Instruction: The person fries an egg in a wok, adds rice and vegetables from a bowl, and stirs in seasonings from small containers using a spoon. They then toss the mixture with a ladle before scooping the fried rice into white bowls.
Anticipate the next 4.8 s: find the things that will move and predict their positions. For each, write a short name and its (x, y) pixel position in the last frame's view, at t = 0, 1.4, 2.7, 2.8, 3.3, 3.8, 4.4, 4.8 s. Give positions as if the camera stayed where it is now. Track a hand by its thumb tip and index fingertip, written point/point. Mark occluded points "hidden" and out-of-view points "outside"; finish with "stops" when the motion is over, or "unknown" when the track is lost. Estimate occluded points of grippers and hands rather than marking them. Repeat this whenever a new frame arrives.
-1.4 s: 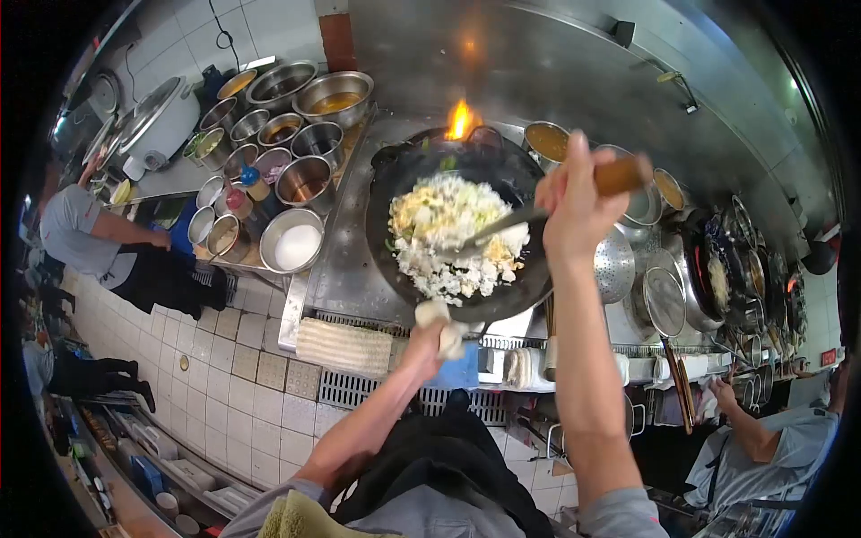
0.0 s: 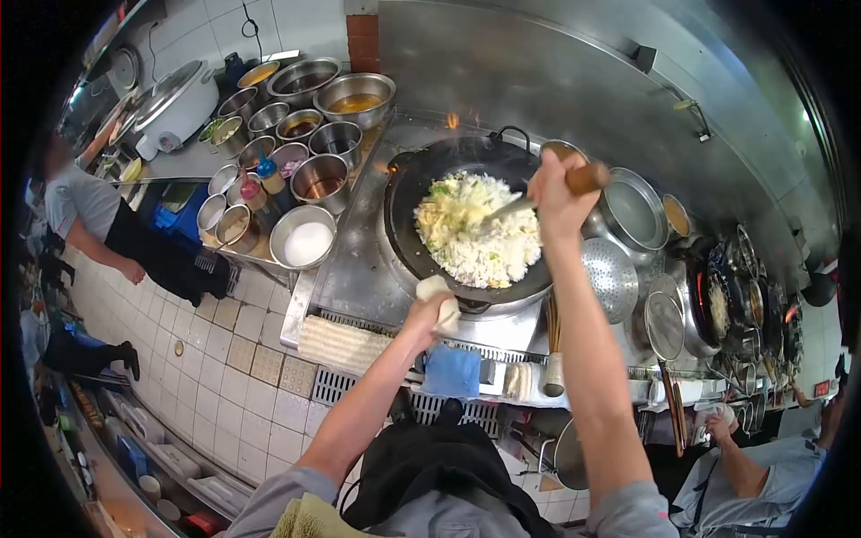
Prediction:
black wok: (471, 219) (486, 220) (486, 220) (486, 220) (489, 217) (493, 239) (476, 284) (476, 273)
metal ladle with wooden handle: (525, 203) (550, 182) (544, 157) (537, 178) (590, 205) (571, 220) (618, 203) (619, 201)
small cream folded cloth: (439, 301) (349, 421) (407, 379) (420, 362) (455, 309) (452, 327) (434, 405) (436, 400)
left hand: (447, 298)/(449, 299) (358, 419)/(351, 408) (413, 378)/(416, 366) (425, 358)/(427, 350) (457, 288)/(467, 298) (454, 327)/(461, 331) (448, 392)/(450, 381) (449, 389)/(450, 378)
right hand: (564, 144)/(574, 165) (588, 115)/(593, 140) (567, 113)/(575, 134) (570, 119)/(581, 143) (637, 143)/(643, 169) (644, 148)/(640, 168) (693, 123)/(691, 152) (692, 122)/(687, 150)

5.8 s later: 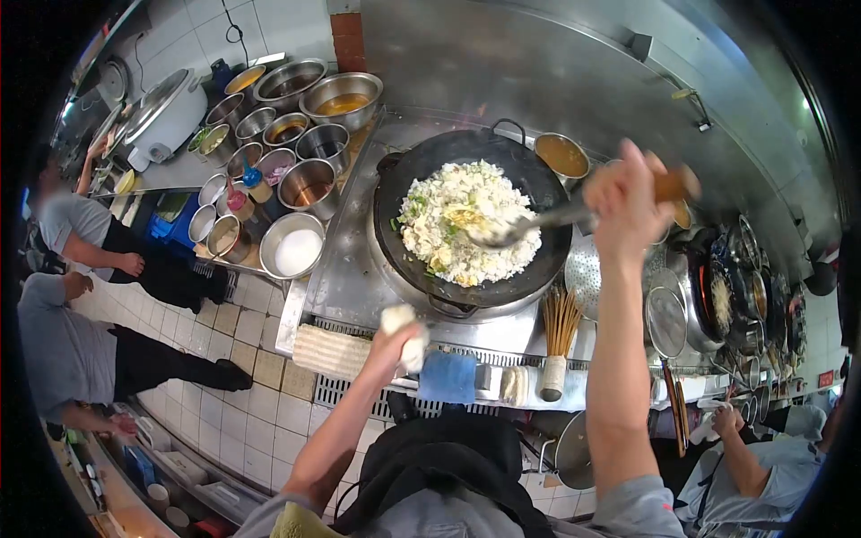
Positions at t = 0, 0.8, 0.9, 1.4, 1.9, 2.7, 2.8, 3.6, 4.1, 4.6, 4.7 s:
black wok: (472, 219) (472, 219) (472, 219) (472, 219) (472, 219) (472, 219) (472, 219) (475, 244) (468, 256) (456, 275) (460, 271)
metal ladle with wooden handle: (565, 215) (585, 212) (607, 235) (529, 208) (604, 247) (566, 230) (596, 230) (557, 233) (557, 221) (581, 200) (574, 216)
small cream folded cloth: (405, 334) (342, 431) (339, 432) (362, 426) (371, 433) (418, 357) (429, 332) (435, 329) (422, 362) (409, 393) (419, 356)
left hand: (415, 326)/(414, 322) (351, 427)/(345, 418) (351, 428)/(344, 418) (375, 425)/(365, 412) (373, 429)/(375, 421) (416, 347)/(420, 343) (423, 318)/(433, 322) (436, 333)/(444, 333) (430, 367)/(433, 360) (423, 382)/(425, 371) (430, 360)/(435, 350)
right hand: (609, 154)/(615, 189) (652, 149)/(655, 171) (663, 156)/(668, 184) (573, 154)/(579, 179) (634, 184)/(640, 219) (621, 182)/(622, 215) (658, 174)/(654, 214) (650, 155)/(640, 173) (666, 127)/(650, 164) (687, 98)/(671, 132) (674, 100)/(663, 128)

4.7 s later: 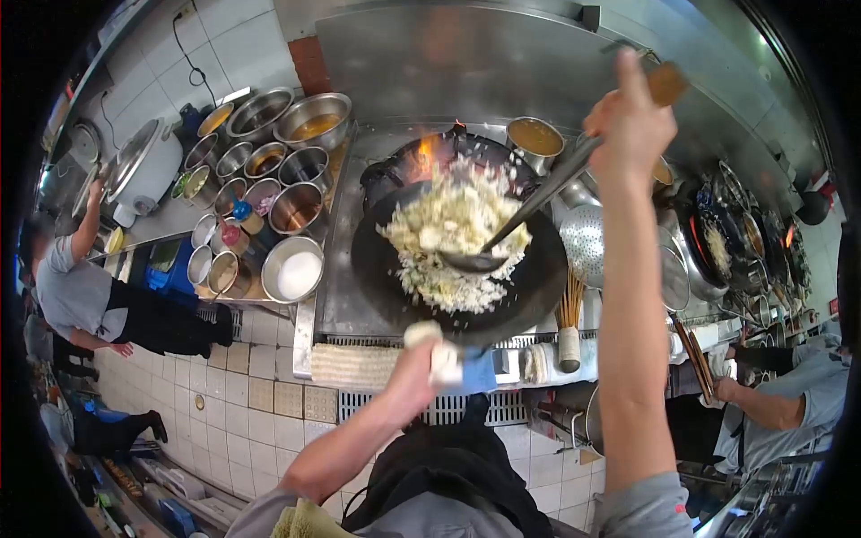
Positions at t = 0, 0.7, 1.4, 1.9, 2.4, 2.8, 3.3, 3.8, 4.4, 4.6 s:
black wok: (459, 260) (456, 212) stops
metal ladle with wooden handle: (554, 183) (469, 194) (485, 177) (476, 176) (528, 197) (496, 208) (482, 163) (460, 173) (470, 164) (524, 171)
small cream folded cloth: (435, 350) (433, 296) (365, 360) (364, 358) (363, 359) (364, 359) (364, 357) (364, 359) (365, 359) (360, 372)
left hand: (446, 351)/(449, 342) (441, 290)/(443, 292) (371, 353)/(369, 347) (369, 355)/(366, 348) (367, 354)/(365, 348) (368, 354)/(367, 348) (369, 352)/(368, 347) (369, 354)/(368, 348) (369, 354)/(367, 348) (362, 365)/(362, 358)
right hand: (623, 59)/(618, 87) (494, 121)/(509, 148) (478, 110)/(496, 134) (481, 94)/(489, 113) (547, 83)/(558, 102) (540, 125)/(545, 154) (506, 87)/(520, 115) (463, 91)/(477, 114) (474, 91)/(480, 104) (546, 59)/(557, 86)

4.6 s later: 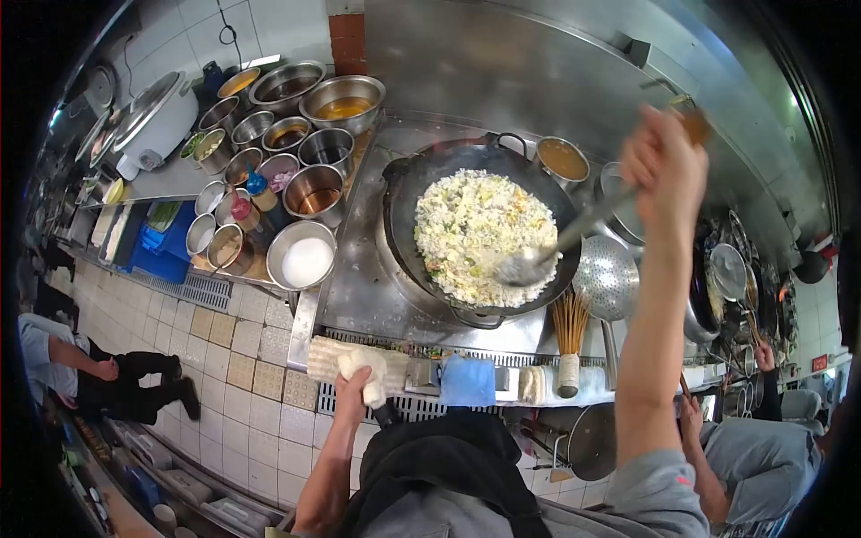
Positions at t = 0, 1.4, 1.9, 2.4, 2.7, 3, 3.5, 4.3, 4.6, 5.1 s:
black wok: (483, 226) (483, 283) (479, 281) (482, 259) (476, 283) (469, 288) (480, 261) (484, 229) stops
metal ladle with wooden handle: (593, 217) (616, 289) (648, 258) (583, 289) (641, 273) (630, 254) (575, 240) (574, 229) (566, 232) (558, 233)
small cream folded cloth: (363, 374) (453, 385) (446, 385) (453, 344) (437, 376) (423, 408) (439, 340) (413, 327) (376, 359) (377, 364)
left hand: (367, 368)/(367, 359) (458, 361)/(467, 358) (452, 370)/(456, 366) (454, 345)/(459, 347) (445, 360)/(450, 360) (442, 390)/(443, 383) (444, 342)/(450, 342) (425, 321)/(418, 313) (385, 384)/(371, 350) (444, 437)/(439, 423)
right hand: (640, 114)/(644, 144) (706, 233)/(697, 260) (731, 184)/(712, 226) (686, 196)/(668, 229) (734, 181)/(710, 230) (728, 171)/(713, 211) (667, 135)/(658, 166) (623, 166)/(623, 203) (607, 188)/(608, 225) (605, 183)/(608, 205)

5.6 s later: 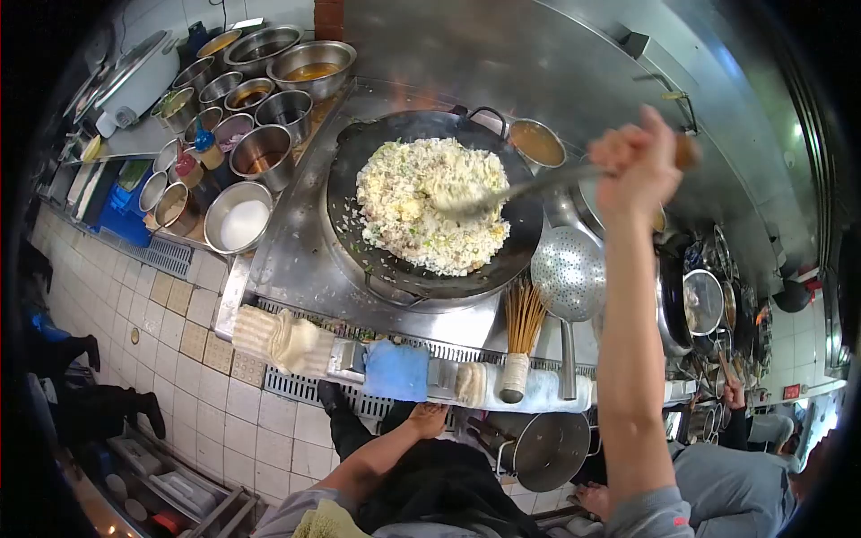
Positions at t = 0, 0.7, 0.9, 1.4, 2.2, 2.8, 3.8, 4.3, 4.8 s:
black wok: (435, 204) (435, 204) (435, 204) (435, 204) (435, 204) (435, 204) (429, 221) (396, 273) (392, 265)
metal ladle with wooden handle: (549, 180) (581, 246) (535, 202) (495, 198) (533, 206) (533, 197) (538, 221) (567, 179) (546, 192)
left hand: (445, 427)/(446, 402) (447, 425)/(447, 397) (452, 430)/(451, 396) (450, 432)/(448, 398) (447, 423)/(447, 399) (448, 424)/(448, 399) (419, 338)/(396, 337) (380, 413)/(356, 412) (390, 392)/(363, 389)
right hand: (648, 123)/(641, 159) (677, 177)/(661, 221) (625, 148)/(616, 188) (520, 112)/(543, 149) (588, 95)/(599, 137) (601, 105)/(606, 139) (670, 171)/(663, 197) (713, 100)/(704, 128) (689, 77)/(688, 109)

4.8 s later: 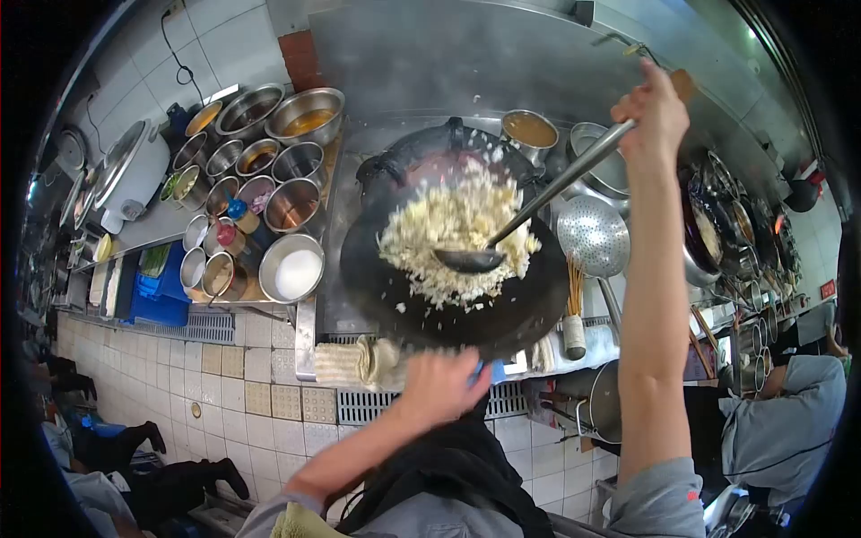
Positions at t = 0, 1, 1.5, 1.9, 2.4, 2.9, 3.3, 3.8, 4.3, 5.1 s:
black wok: (453, 269) (456, 209) stops
metal ladle with wooden handle: (562, 180) (580, 179) (533, 172) (543, 184) (536, 192) (505, 156) (489, 150) (478, 129) (489, 150) (512, 164)
left hand: (487, 366)/(465, 370) (470, 299)/(456, 302) (470, 301)/(464, 300) (472, 300)/(463, 301) (471, 301)/(462, 297) (471, 302)/(461, 300) (470, 300)/(461, 299) (469, 302)/(459, 300) (469, 302)/(459, 300) (473, 302)/(467, 302)
right hand: (638, 64)/(644, 89) (705, 121)/(681, 146) (593, 131)/(601, 158) (575, 141)/(586, 168) (568, 132)/(569, 156) (497, 103)/(514, 126) (499, 79)/(512, 102) (472, 56)/(484, 75) (497, 73)/(506, 88) (561, 113)/(568, 139)

